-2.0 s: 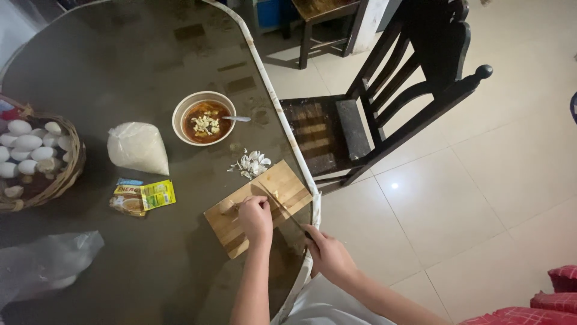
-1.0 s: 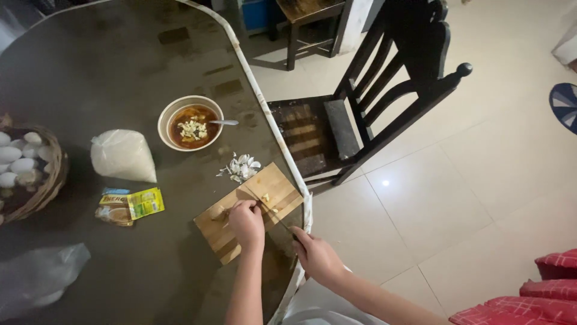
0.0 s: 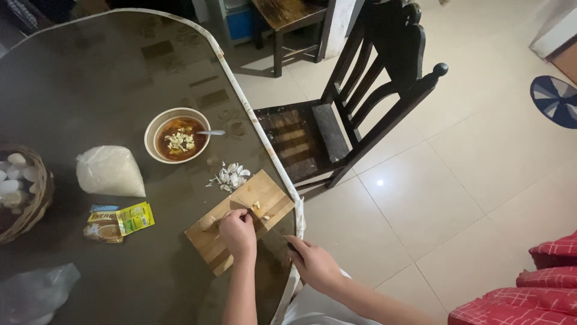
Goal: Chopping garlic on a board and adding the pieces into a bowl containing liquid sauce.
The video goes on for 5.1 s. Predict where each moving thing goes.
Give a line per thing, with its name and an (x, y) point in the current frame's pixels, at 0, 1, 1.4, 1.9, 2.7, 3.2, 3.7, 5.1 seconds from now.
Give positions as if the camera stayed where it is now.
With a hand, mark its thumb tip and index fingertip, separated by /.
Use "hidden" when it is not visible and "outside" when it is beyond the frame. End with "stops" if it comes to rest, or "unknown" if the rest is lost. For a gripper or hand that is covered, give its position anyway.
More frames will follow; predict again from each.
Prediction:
kitchen knife with black handle: (275, 232) (291, 237) (287, 230) (274, 237) (223, 151) (229, 156) (222, 178) (246, 204)
peeled garlic clove pieces: (254, 208) (249, 206) (252, 207) (249, 209) (185, 137) hidden hidden hidden
left hand: (247, 214)/(245, 213) (255, 210)/(249, 206) (248, 216)/(249, 203) (250, 214)/(246, 206) (186, 136)/(183, 135) (188, 149)/(188, 147) (226, 182)/(220, 189) (260, 214)/(239, 210)
right hand: (291, 253)/(287, 239) (301, 248)/(298, 235) (300, 242)/(295, 236) (287, 246)/(280, 244) (237, 159)/(232, 160) (239, 168)/(237, 159) (248, 209)/(240, 185) (285, 202)/(286, 200)

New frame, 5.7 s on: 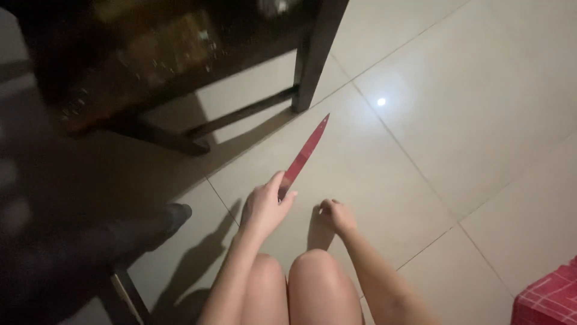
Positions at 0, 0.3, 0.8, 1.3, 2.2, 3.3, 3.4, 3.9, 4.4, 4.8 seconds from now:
kitchen knife with black handle: (294, 170) (295, 186) (299, 194) (315, 223) (262, 211) (316, 234) (311, 238) (318, 252) (331, 234) (326, 240)
brown ginger chunk: hidden hidden hidden hidden hidden (268, 225) (268, 226) (269, 237) (279, 220) (270, 222)
tiny garlic bit: (321, 211) (320, 220) (301, 240) (288, 201) (265, 197) hidden hidden hidden hidden hidden
left hand: (294, 192)/(284, 174) (296, 209)/(283, 188) (306, 214)/(294, 198) (328, 237)/(322, 231) (279, 222)/(270, 208) (272, 225)/(268, 214) (274, 231)/(270, 214) (274, 236)/(268, 226) (279, 220)/(277, 210) (270, 219)/(270, 212)
right hand: (325, 211)/(323, 207) (322, 220)/(321, 216) (319, 215)/(319, 217) (322, 176)/(320, 170) (293, 163)/(302, 162) (323, 251)/(322, 254) (317, 255)/(320, 259) (316, 259)/(321, 246) (332, 252)/(327, 249) (328, 253)/(322, 251)

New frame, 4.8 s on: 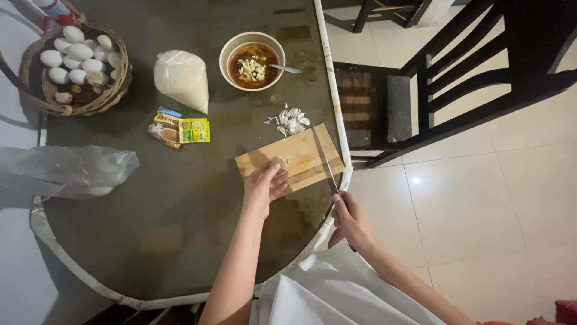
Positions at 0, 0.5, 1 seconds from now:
kitchen knife with black handle: (333, 185) (301, 188) (298, 187)
right hand: (336, 196)/(329, 198) (306, 204)/(317, 203) (305, 204)/(313, 201)

